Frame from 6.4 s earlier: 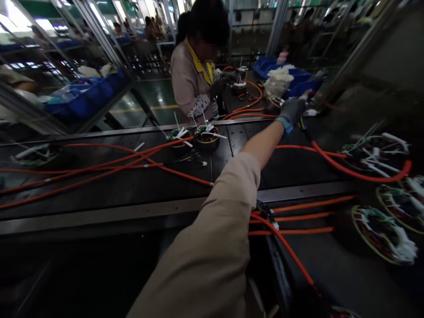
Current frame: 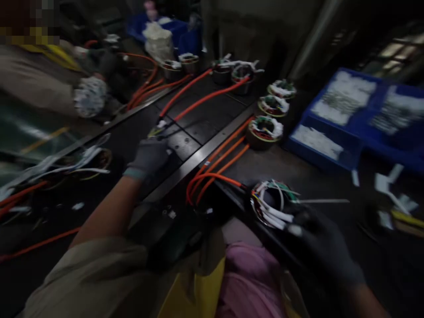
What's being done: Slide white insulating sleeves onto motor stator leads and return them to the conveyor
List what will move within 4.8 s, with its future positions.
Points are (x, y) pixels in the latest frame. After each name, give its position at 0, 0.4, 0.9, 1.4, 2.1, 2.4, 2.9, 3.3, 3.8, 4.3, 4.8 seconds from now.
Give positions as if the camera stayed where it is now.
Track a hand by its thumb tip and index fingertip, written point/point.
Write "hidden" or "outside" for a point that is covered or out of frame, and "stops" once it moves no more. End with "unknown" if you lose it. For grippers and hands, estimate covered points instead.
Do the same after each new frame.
motor stator with orange cable and bundled white sleeves: (272, 205) (275, 201) (274, 203) (281, 202) (275, 199) (285, 202) stops
white cable tie: hidden hidden hidden hidden hidden hidden hidden hidden (300, 244) (292, 244) (286, 221)
right hand: (285, 223)/(291, 229) (283, 219)/(289, 222) (293, 228)/(292, 227) (303, 219)/(299, 215) (290, 219)/(280, 208) (310, 223)/(301, 215) outside outside (333, 295)/(317, 284) (324, 294)/(305, 282) (302, 239)/(294, 231)

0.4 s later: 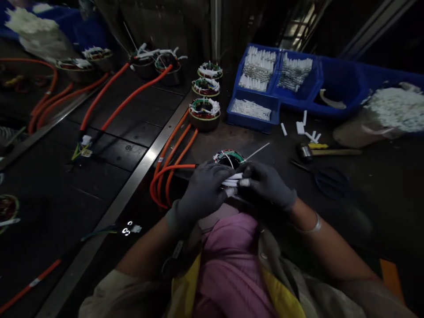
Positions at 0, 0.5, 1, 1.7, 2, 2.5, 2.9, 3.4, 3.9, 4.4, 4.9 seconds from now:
motor stator with orange cable and bundled white sleeves: (229, 170) (229, 172) (233, 168) (230, 168) (237, 167) stops
white cable tie: hidden hidden hidden hidden hidden hidden hidden (257, 195) (253, 198) (245, 182) (248, 178)
left hand: (235, 188)/(236, 174) (235, 182)/(229, 183) stops
right hand: (239, 181)/(245, 181) (248, 185)/(248, 185) (255, 175)/(252, 173) (248, 179)/(238, 175) (260, 175)/(252, 173) (373, 127)/(385, 116) (413, 120)/(406, 113) (282, 218)/(272, 217) (278, 221)/(266, 221) (255, 190)/(249, 187) (257, 182)/(251, 177)

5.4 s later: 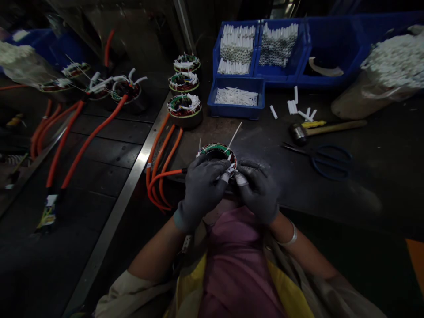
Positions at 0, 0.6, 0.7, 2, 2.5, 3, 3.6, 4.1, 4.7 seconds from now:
white cable tie: (233, 171) (228, 162) (227, 161) (220, 144) (220, 144) (220, 144) (220, 144) (220, 144) hidden
white cable tie: hidden hidden hidden hidden outside (248, 179) (239, 187) (226, 176) (225, 156)
left hand: (226, 172)/(232, 166) (226, 172)/(224, 168) (226, 173)/(224, 175) (226, 168)/(224, 156) (231, 171)/(227, 155) (220, 168)/(226, 163) (220, 169)/(227, 160) (219, 170)/(229, 162) (219, 168)/(223, 165)
right hand: (239, 175)/(233, 170) (232, 175)/(225, 176) (230, 163)/(224, 166) outside outside (278, 205)/(272, 202) (265, 208)/(256, 203) (236, 175)/(229, 168) (227, 174)/(225, 176)

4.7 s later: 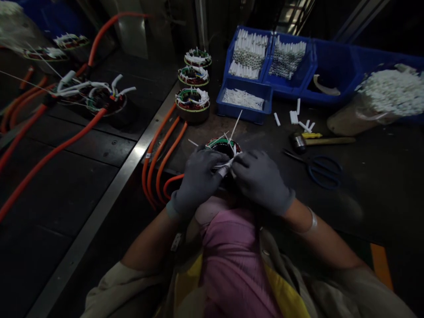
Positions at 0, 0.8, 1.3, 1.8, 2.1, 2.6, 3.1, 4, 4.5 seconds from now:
white cable tie: (233, 155) (220, 151) hidden hidden hidden hidden hidden hidden hidden
white cable tie: hidden hidden outside (251, 187) (236, 186) (233, 178) (224, 183) (224, 172) (225, 172)
left hand: (226, 167)/(230, 165) (217, 171)/(219, 166) (225, 172)/(224, 167) (225, 181)/(227, 167) (225, 180)/(227, 165) (222, 180)/(233, 158) (220, 178)/(232, 157) (220, 180)/(231, 170) (225, 177)/(227, 169)
right hand: (233, 173)/(231, 175) (373, 120)/(368, 115) (410, 123)/(414, 116) (278, 204)/(272, 196) (263, 209)/(256, 200) (244, 202)/(231, 190) (239, 203)/(224, 194) (224, 173)/(225, 175) (229, 175)/(226, 176)

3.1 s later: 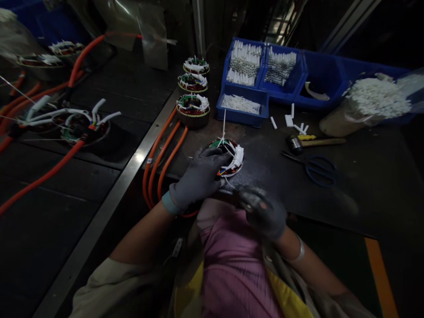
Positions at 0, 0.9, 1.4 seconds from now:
white cable tie: (229, 184) (228, 172) (229, 173)
left hand: (223, 179)/(234, 158) (224, 181)/(234, 170) (229, 177)/(231, 170)
right hand: (244, 203)/(230, 194) (228, 174)/(229, 175) (233, 175)/(230, 177)

